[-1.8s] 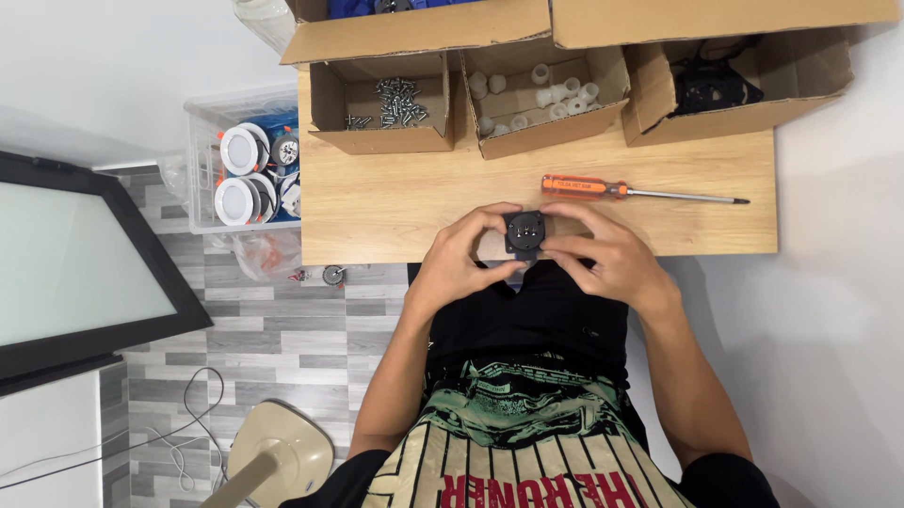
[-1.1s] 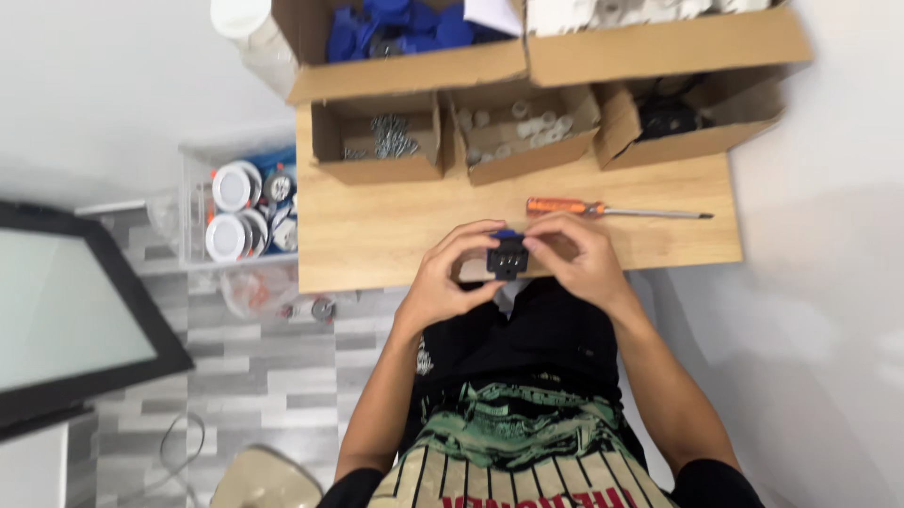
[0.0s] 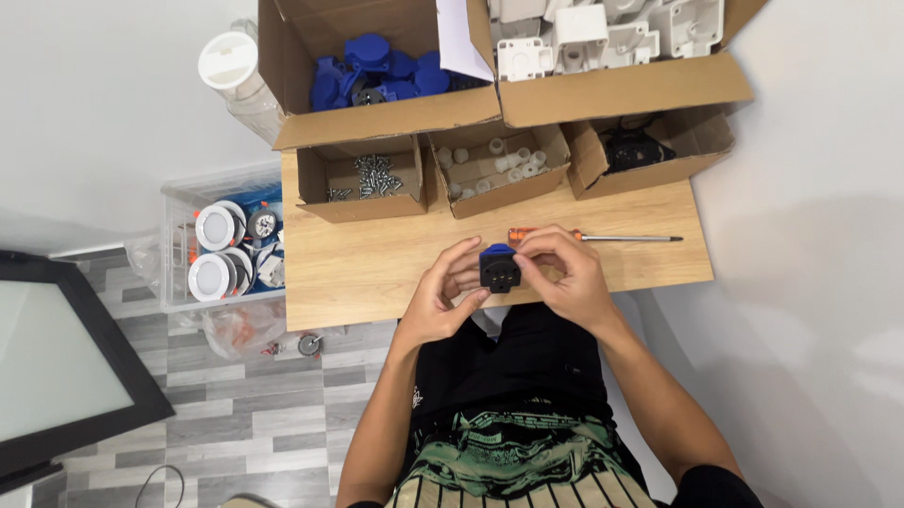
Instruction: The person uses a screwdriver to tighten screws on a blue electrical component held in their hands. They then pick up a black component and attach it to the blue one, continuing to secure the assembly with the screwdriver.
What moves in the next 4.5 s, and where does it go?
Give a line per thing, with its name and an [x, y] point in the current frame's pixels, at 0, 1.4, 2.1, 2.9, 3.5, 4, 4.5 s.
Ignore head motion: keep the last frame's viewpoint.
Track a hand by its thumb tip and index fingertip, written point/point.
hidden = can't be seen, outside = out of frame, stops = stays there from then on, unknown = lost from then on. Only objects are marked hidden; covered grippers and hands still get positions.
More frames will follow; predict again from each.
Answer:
blue and black socket: [499, 268] [484, 266] [464, 274] [463, 284] [485, 277] stops
white plastic socket housing: [581, 32] [586, 27] [573, 100] [489, 276] [469, 283] stops
left hand: [484, 291]/[481, 237] [498, 297]/[479, 242] [484, 298]/[454, 249] [478, 314]/[453, 274] [497, 307]/[480, 266] stops
right hand: [518, 257]/[518, 250] [601, 40]/[604, 13] [609, 78]/[603, 70] [492, 267]/[485, 255] [530, 273]/[514, 253] [511, 297]/[503, 253] [497, 310]/[498, 247]

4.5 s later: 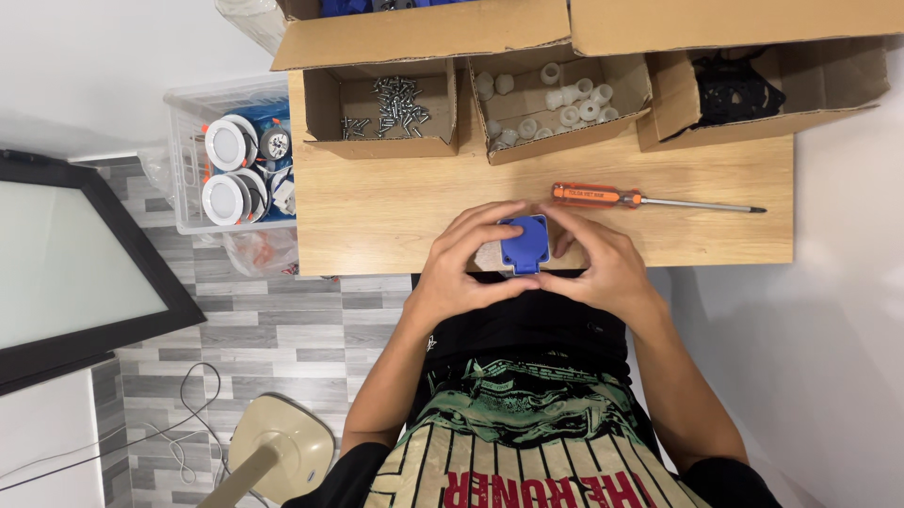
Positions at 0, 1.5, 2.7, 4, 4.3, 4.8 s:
blue and black socket: [524, 243] [526, 249] [520, 242] [513, 243] [519, 244] [501, 233]
white plastic socket housing: [506, 251] [512, 261] [505, 256] [501, 245] [505, 247] [485, 238]
small white cable gland: hidden hidden hidden [592, 246] [579, 256] [544, 249]
left hand: [543, 283]/[526, 230] [537, 282]/[530, 236] [537, 279]/[523, 227] [536, 278]/[515, 213] [531, 270]/[525, 218] [525, 260]/[497, 206]
right hand: [532, 276]/[543, 205] [532, 275]/[534, 231] [552, 77]/[546, 72] [590, 256]/[595, 232] [577, 269]/[589, 243] [541, 256]/[546, 242]

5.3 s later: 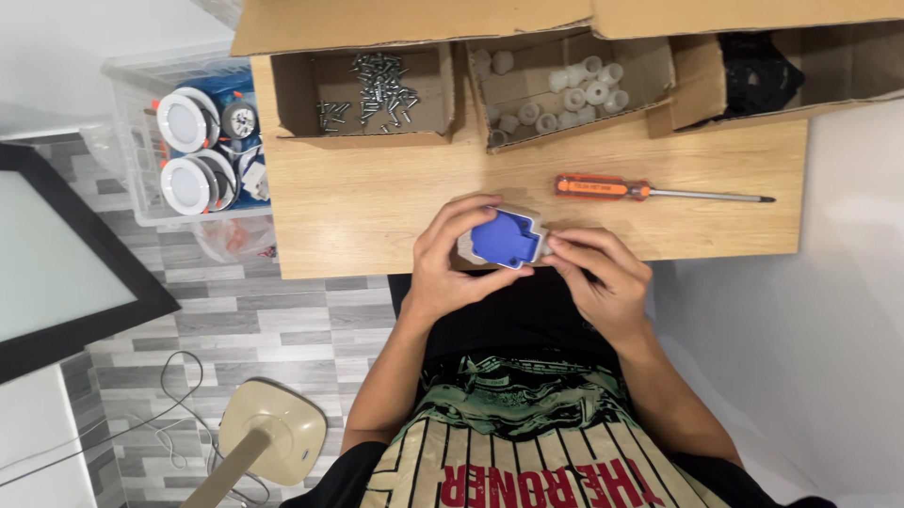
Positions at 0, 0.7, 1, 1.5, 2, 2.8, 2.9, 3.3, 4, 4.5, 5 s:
blue and black socket: [504, 240] [495, 251] [503, 256] [512, 259] [540, 277] [523, 256] [522, 254] [519, 251] [516, 250] [515, 238] [520, 241]
white plastic socket housing: [490, 244] [509, 226] [510, 228] [521, 230] [544, 243] [497, 265] [495, 263] [497, 260] [495, 261] [496, 252] [501, 249]
small white cable gland: [545, 247] [539, 239] [541, 242] [550, 243] [572, 250] hidden hidden hidden hidden hidden hidden
orange-handled screwdriver: [641, 190] [641, 190] [641, 190] [641, 190] [641, 190] [682, 190] [717, 188] [662, 142] [469, 67] [539, 87] [670, 200]
small silver screw: hidden hidden hidden hidden hidden hidden hidden hidden hidden [367, 81] [443, 182]
left hand: [532, 265]/[497, 210] [525, 270]/[481, 226] [526, 273]/[488, 236] [539, 278]/[499, 239] [561, 288]/[530, 261] [548, 283]/[512, 234] [547, 283]/[509, 233] [544, 276]/[509, 229] [542, 274]/[508, 227] [540, 271]/[507, 216] [419, 236]/[405, 206]
right hand: [546, 249]/[547, 239] [537, 241]/[543, 227] [533, 262]/[542, 226] [545, 252]/[550, 234] [583, 230]/[576, 259] [651, 206]/[663, 154] [705, 211]/[729, 158] [734, 155]/[745, 126] [489, 87]/[528, 45] [583, 114]/[658, 81] [748, 246]/[838, 213]

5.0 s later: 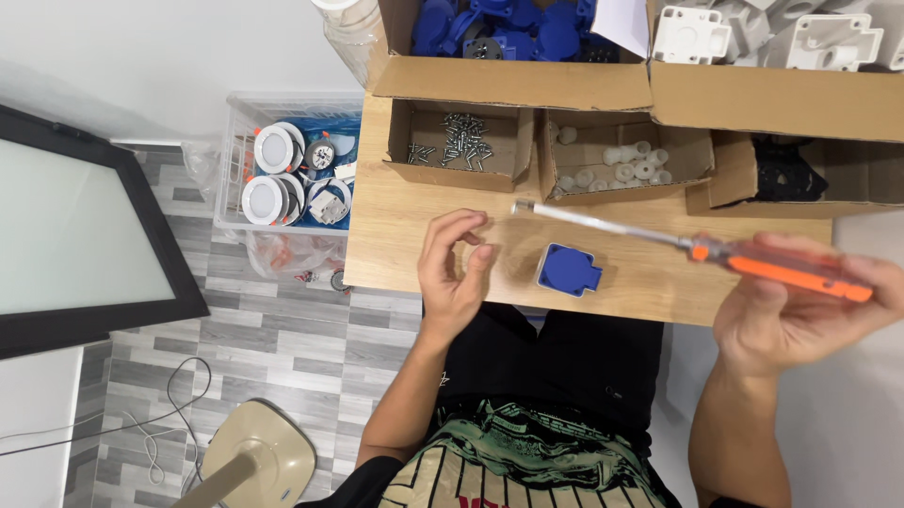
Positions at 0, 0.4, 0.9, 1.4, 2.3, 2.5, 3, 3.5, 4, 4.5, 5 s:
orange-handled screwdriver: [706, 251] [680, 296] [692, 298] [683, 298] [689, 298] [728, 302] [748, 238] [674, 229] [665, 240] [664, 242] [670, 246]
small silver screw: [517, 207] [503, 265] [488, 274] [495, 271] [507, 281] [533, 291] [608, 257] stops
left hand: [491, 246]/[483, 221] [519, 269]/[507, 247] [502, 277]/[499, 269] [504, 275]/[497, 268] [516, 287]/[515, 278] [541, 298]/[539, 287] [588, 307]/[563, 250] [592, 298]/[571, 254] stops
right hand: [774, 284]/[851, 265] [748, 323]/[826, 309] [763, 322]/[832, 305] [748, 319]/[802, 297] [755, 314]/[813, 294] [818, 319]/[869, 286] [845, 238]/[833, 194] [703, 231]/[825, 170] [636, 266]/[744, 180] [665, 259]/[714, 172] [702, 269]/[714, 174]

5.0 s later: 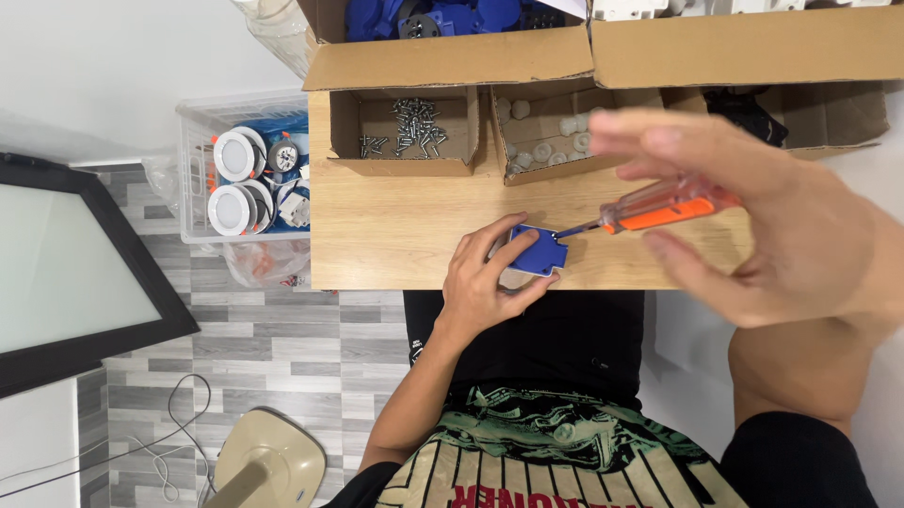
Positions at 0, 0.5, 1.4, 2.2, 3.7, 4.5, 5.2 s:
orange-handled screwdriver: [612, 220] [606, 217] [593, 218] [589, 218] [593, 230] [590, 234] [585, 240]
right hand: [651, 239]/[643, 139] [605, 212]/[644, 131] [572, 223]/[616, 140] [598, 233]/[608, 151] [568, 273]/[608, 177] [539, 266]/[614, 176] [596, 279]/[597, 208]

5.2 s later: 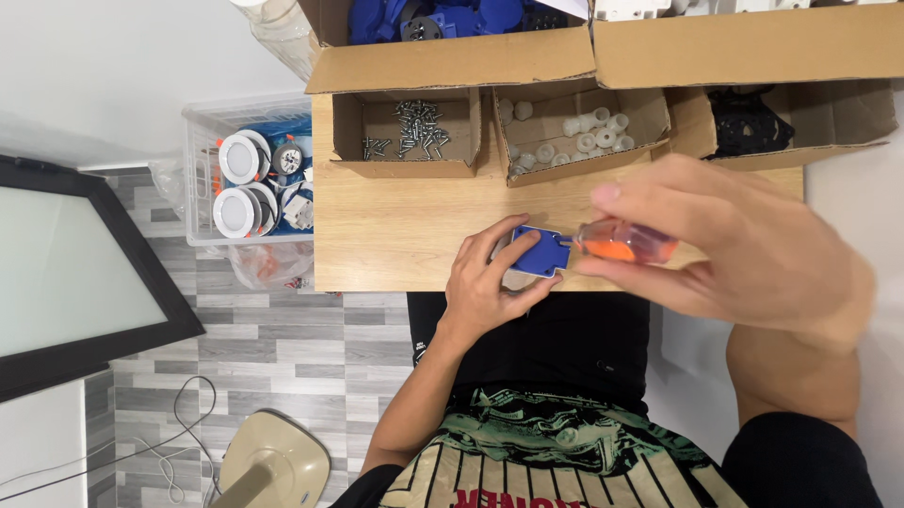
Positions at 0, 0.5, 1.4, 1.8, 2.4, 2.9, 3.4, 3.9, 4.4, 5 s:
orange-handled screwdriver: [585, 240] [589, 239] [588, 243] [579, 242] [573, 230] [633, 192] [484, 106] [490, 110] [500, 126] [482, 122]
small silver screw: [559, 240] [560, 238] hidden hidden [539, 235] [543, 233] [542, 229] [543, 230] hidden hidden
right hand: [597, 280]/[597, 207] [624, 266]/[585, 224] [659, 240]/[590, 244] [625, 254]/[595, 231] [586, 273]/[617, 196] [683, 213]/[687, 179] [505, 127]/[542, 81] [509, 121]/[556, 73] [517, 142]/[576, 103] [497, 130]/[539, 95]

